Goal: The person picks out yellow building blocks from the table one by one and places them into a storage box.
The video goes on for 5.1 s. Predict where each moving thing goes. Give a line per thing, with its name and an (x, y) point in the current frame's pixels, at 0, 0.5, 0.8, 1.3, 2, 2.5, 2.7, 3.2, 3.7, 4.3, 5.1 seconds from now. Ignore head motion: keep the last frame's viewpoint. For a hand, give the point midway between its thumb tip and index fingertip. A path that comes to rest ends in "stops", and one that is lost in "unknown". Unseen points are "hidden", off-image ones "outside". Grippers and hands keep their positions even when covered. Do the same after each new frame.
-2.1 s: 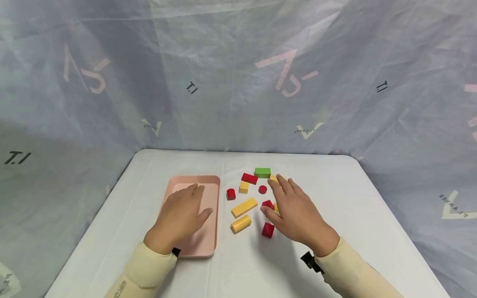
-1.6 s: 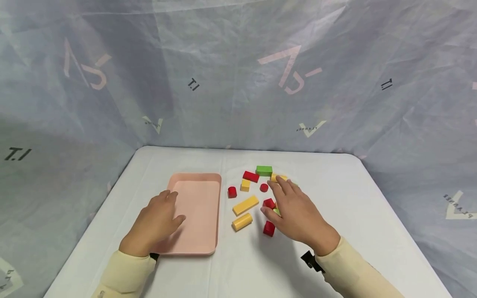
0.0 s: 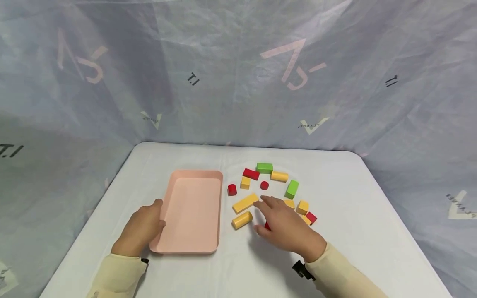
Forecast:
right hand: (256, 216) (251, 218) (250, 217) (249, 217) (242, 220) (240, 222) (239, 223) (239, 223) (238, 225) (238, 225) (235, 221)

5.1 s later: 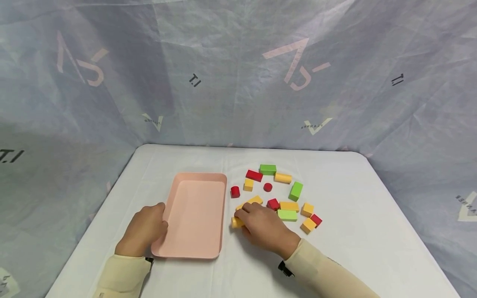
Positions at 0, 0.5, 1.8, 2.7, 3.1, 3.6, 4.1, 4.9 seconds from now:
yellow cylinder block: (239, 222) (235, 220) (225, 219) (217, 222) (214, 223) (209, 226) (207, 229) (207, 232)
right hand: (238, 224) (235, 223) (226, 220) (217, 224) (214, 225) (210, 229) (209, 232) (208, 234)

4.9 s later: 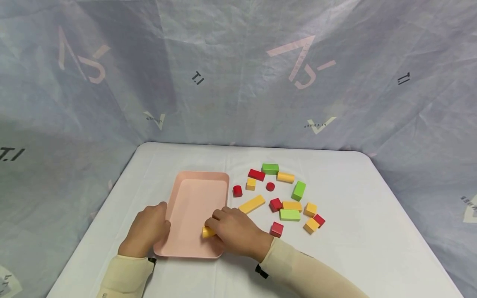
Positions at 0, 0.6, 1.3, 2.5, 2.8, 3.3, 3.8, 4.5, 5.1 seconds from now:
right hand: (211, 234) (211, 237) (213, 237) (214, 236) (214, 236) (216, 232) (219, 232) (226, 227) (232, 227)

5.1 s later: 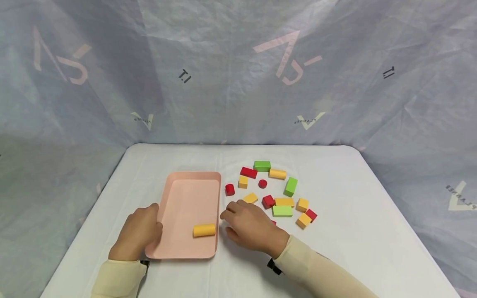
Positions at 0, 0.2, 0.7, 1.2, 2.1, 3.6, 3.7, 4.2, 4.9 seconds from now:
long flat yellow block: (250, 199) (250, 199) (250, 199) (250, 199) (250, 199) (233, 203) stops
right hand: (225, 225) (227, 224) (234, 218) (234, 218) (236, 211) (238, 209) (238, 209) stops

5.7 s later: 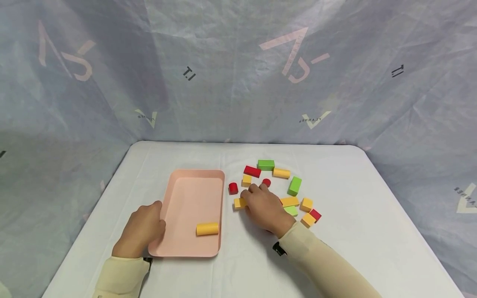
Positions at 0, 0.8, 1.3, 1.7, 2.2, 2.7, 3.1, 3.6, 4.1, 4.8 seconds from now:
long flat yellow block: (241, 203) (236, 202) (231, 204) (227, 205) (223, 206) (219, 209) (216, 211) (211, 215) (208, 220) (202, 224)
right hand: (244, 203) (237, 205) (232, 206) (229, 208) (226, 209) (223, 212) (217, 216) (215, 218) (212, 222) (207, 226)

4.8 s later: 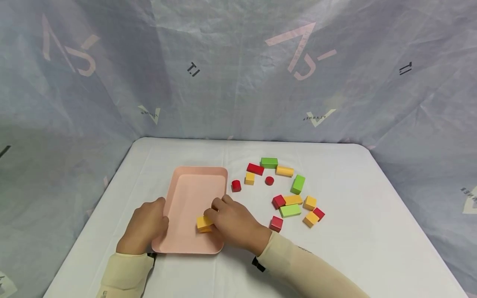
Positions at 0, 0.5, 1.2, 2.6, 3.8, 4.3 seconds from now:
long flat yellow block: (206, 222) (204, 223) (205, 218) (203, 207) stops
right hand: (211, 224) (209, 224) (210, 221) (213, 217) (222, 212) (227, 209)

